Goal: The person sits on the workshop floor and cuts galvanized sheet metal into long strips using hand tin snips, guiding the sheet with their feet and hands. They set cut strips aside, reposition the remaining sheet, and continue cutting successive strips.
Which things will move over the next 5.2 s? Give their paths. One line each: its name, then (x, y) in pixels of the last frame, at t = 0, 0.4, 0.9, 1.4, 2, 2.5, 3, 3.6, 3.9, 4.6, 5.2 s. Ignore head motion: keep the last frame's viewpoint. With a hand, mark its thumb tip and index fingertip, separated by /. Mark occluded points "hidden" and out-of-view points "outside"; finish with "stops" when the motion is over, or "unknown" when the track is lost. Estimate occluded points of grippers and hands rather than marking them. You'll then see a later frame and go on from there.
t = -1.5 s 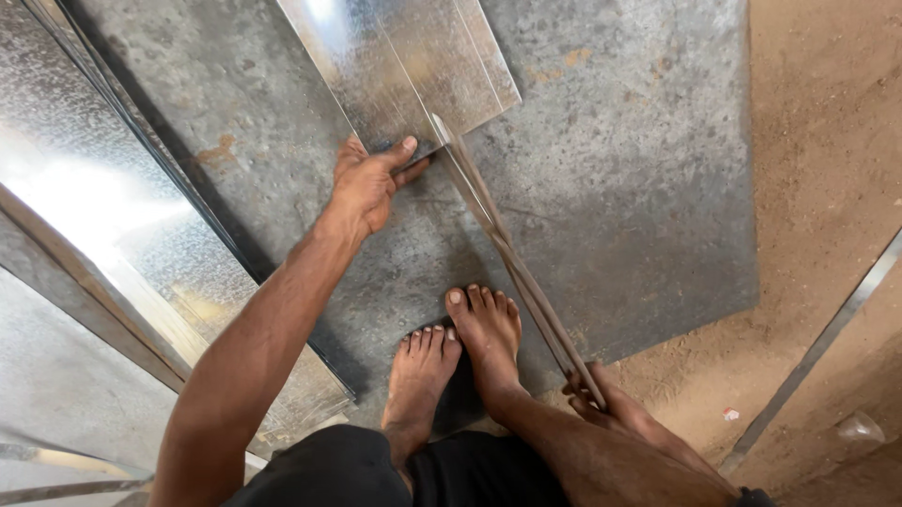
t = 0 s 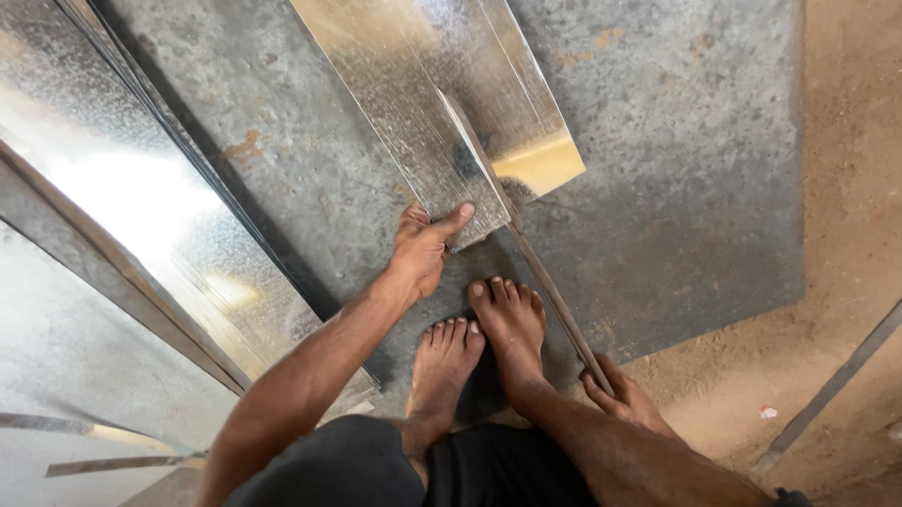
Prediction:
long metal tin snips: (517, 232) (518, 234) (523, 234) (515, 231) (485, 152) (489, 175) (446, 90) (438, 65) (417, 27) (408, 80) (400, 126)
galvanized metal sheet: (451, 99) (454, 103) (465, 120) (476, 138) (476, 137) (482, 136) (467, 101) (465, 98) (470, 93) (496, 134) (496, 134)
narrow galvanized metal strip: hidden hidden hidden hidden hidden hidden hidden hidden hidden (442, 202) (187, 235)
left hand: (467, 207)/(458, 195) (476, 231)/(467, 222) (457, 187)/(454, 182) (485, 243)/(486, 238) (452, 205)/(454, 204) (451, 199)/(450, 179) (456, 203)/(455, 200) (461, 213)/(459, 214) (464, 216)/(460, 218) (459, 229)/(457, 223) (242, 299)/(237, 308)
right hand: (583, 375)/(581, 368) (582, 374)/(591, 377) (581, 373)/(593, 388) (569, 356)/(584, 371) (569, 357)/(575, 319) (569, 347)/(566, 340) (542, 305)/(544, 260) (528, 269)/(527, 230) (527, 250)/(528, 233) (489, 219)/(496, 199) (480, 298)/(510, 271)

